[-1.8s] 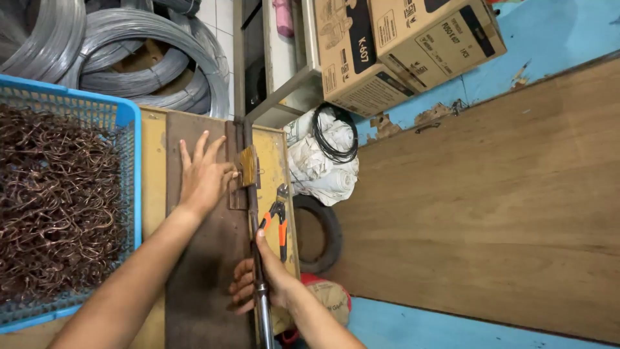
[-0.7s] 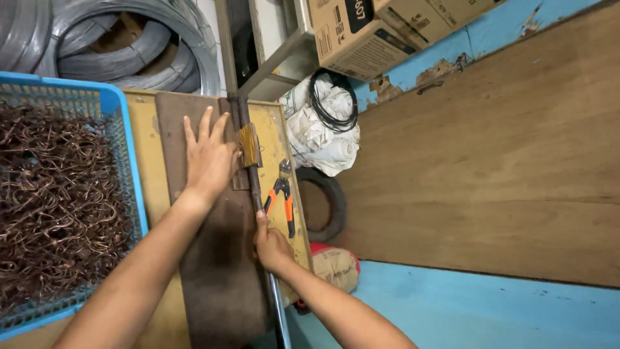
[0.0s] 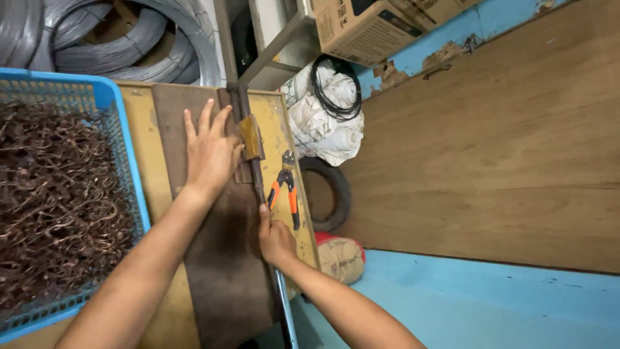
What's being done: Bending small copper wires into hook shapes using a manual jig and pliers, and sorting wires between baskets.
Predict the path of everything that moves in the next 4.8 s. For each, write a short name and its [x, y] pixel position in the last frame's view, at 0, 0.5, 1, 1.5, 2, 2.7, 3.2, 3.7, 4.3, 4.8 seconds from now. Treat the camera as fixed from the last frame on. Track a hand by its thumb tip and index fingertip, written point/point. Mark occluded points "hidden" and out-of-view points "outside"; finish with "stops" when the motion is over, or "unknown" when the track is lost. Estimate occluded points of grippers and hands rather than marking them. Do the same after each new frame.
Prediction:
metal jig lever with chrome handle: [263, 213] [265, 212] [265, 213] [264, 214] [265, 215] [268, 218] [279, 209] [264, 217] [244, 217] [244, 217]
small copper wire: [242, 145] [243, 144] [242, 145] [242, 146] [242, 147] [243, 149] [248, 172] [237, 182] [235, 202] [42, 191]
left hand: [243, 148]/[237, 146] [244, 147]/[240, 148] [244, 148]/[242, 147] [241, 146]/[243, 148] [239, 152]/[237, 146] [238, 152]/[236, 149] [242, 174]/[241, 172] [226, 186]/[223, 181] [228, 206]/[228, 202] [14, 207]/[12, 200]
right hand: [263, 205]/[261, 236] [263, 205]/[265, 230] [261, 204]/[262, 234] [261, 204]/[260, 234] [261, 210]/[268, 218] [260, 215]/[273, 214] [271, 209]/[283, 209] [258, 218]/[269, 216] [247, 197]/[246, 173] [48, 176]/[54, 170]

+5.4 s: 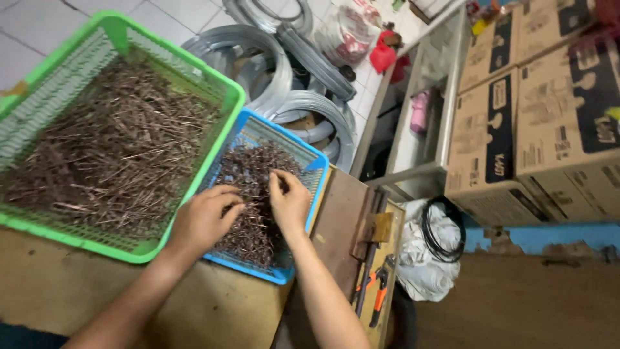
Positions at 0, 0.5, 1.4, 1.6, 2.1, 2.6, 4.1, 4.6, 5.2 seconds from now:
metal jig lever with chrome handle: [366, 271] [366, 271] [366, 271] [366, 271] [366, 271] [366, 271] [402, 279] [392, 283] [385, 282]
small copper wire: hidden hidden [137, 165] [178, 177] [292, 211] [357, 222] [374, 230] [379, 228] [383, 227]
left hand: [240, 207]/[242, 204] [113, 194]/[75, 167] [107, 192]/[98, 167] [151, 186]/[134, 149] [274, 213]/[282, 210] [343, 221]/[343, 219] [366, 231]/[367, 229] [375, 230]/[373, 227] [379, 227]/[379, 226]
right hand: [273, 176]/[272, 172] [125, 168]/[112, 159] [157, 161]/[149, 157] [201, 169]/[194, 169] [307, 207]/[300, 203] [388, 248]/[388, 242] [394, 283]/[402, 287] [384, 284]/[392, 288] [381, 280]/[380, 289]

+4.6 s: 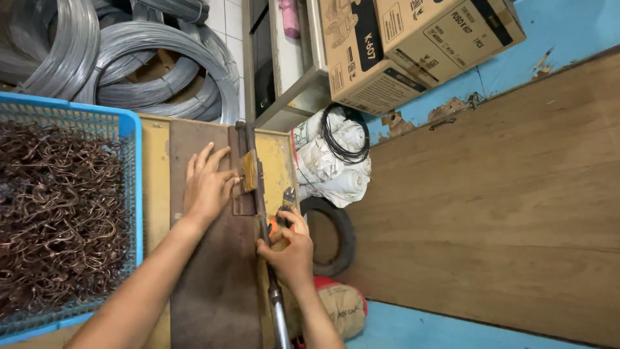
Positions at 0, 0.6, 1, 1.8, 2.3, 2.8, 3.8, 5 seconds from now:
metal jig lever with chrome handle: [265, 239] [259, 242] stops
right hand: [259, 244]/[270, 243] [254, 240]/[259, 249] [262, 230]/[256, 270] [253, 233]/[241, 273] [249, 230]/[253, 263] stops

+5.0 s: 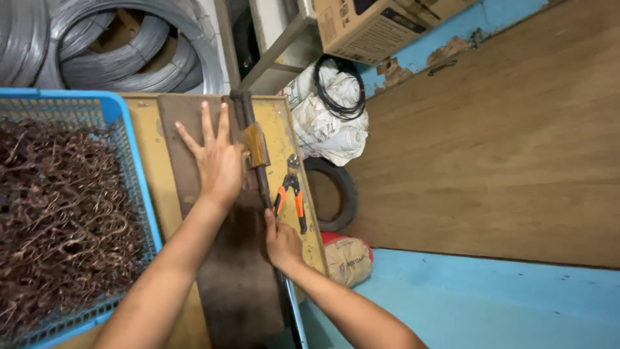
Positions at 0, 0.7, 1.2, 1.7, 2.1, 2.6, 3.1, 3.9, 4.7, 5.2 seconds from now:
metal jig lever with chrome handle: [270, 213] [274, 219] [285, 209] [288, 205] [285, 210] [272, 221] [262, 222] stops
small copper wire: [246, 152] [247, 154] [247, 156] [248, 163] [253, 191] [244, 195] [239, 219] [32, 249] hidden hidden
left hand: [248, 154]/[243, 151] [241, 159]/[241, 152] [241, 159]/[240, 156] [239, 166]/[240, 162] [239, 196]/[238, 190] [227, 199]/[226, 194] [230, 225]/[229, 219] [14, 270]/[13, 264] outside outside
right hand: [266, 208]/[270, 234] [269, 219]/[279, 215] [276, 215]/[288, 214] [279, 212]/[290, 212] [277, 216]/[287, 215] [265, 221]/[274, 222] [251, 212]/[246, 196] [50, 236]/[66, 234] outside outside

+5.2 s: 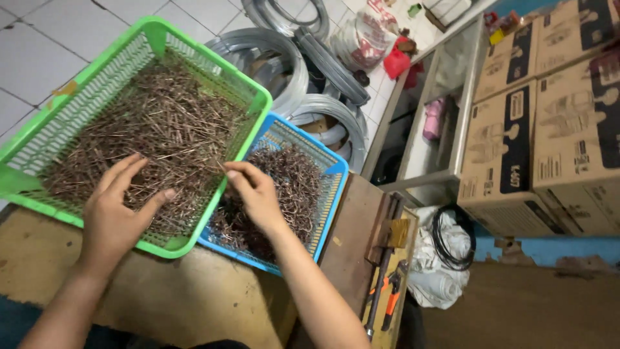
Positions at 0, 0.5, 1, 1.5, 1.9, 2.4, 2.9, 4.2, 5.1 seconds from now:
metal jig lever with chrome handle: [379, 283] [379, 283] [379, 283] [380, 296] [390, 295] [409, 294] [398, 296] [401, 291] [395, 291]
small copper wire: [215, 166] [336, 233] [385, 258] [390, 237] [382, 236] [389, 239] [393, 239] stops
left hand: [169, 193]/[149, 161] [325, 235]/[334, 231] [368, 255]/[371, 252] [378, 234]/[380, 231] [372, 233]/[373, 230] [381, 239]/[381, 236] [385, 237]/[387, 235] [394, 238]/[394, 234] [392, 238]/[392, 234]
right hand: [231, 175]/[223, 169] [343, 232]/[338, 233] [405, 268]/[406, 264] [375, 296]/[384, 302] [386, 296]/[394, 301] [405, 297]/[414, 302] [395, 295]/[403, 300] [410, 290]/[394, 321] [399, 285]/[376, 314]

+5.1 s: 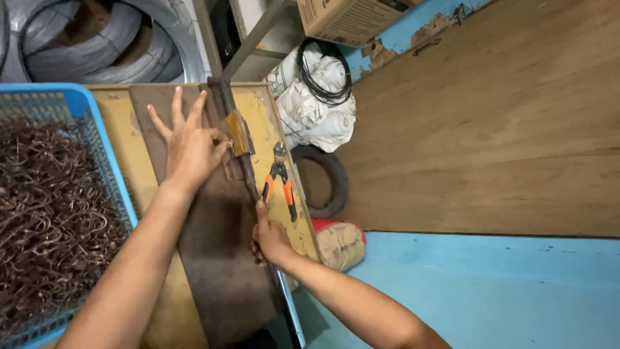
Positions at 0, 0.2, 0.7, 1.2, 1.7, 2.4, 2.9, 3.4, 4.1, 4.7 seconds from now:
metal jig lever with chrome handle: [260, 207] [259, 206] [257, 206] [257, 204] [258, 203] [257, 208] [258, 211] [260, 210] [270, 198] [256, 212]
small copper wire: [232, 142] [232, 143] [232, 144] [231, 144] [230, 143] [231, 144] [230, 145] [228, 147] [238, 163] [226, 185]
left hand: [225, 146]/[222, 142] [226, 146]/[223, 142] [225, 147]/[225, 142] [226, 146]/[224, 142] [224, 145]/[223, 139] [223, 144]/[227, 143] [223, 148]/[225, 145] [221, 148]/[222, 147] [228, 166]/[228, 162] [212, 192]/[210, 186]
right hand: [259, 200]/[254, 245] [258, 200]/[253, 244] [255, 202]/[250, 247] [257, 201]/[253, 244] [258, 202]/[256, 246] [261, 198]/[261, 235] [249, 217]/[260, 214] [257, 217]/[263, 215] [268, 208]/[275, 204] [252, 218]/[259, 214]

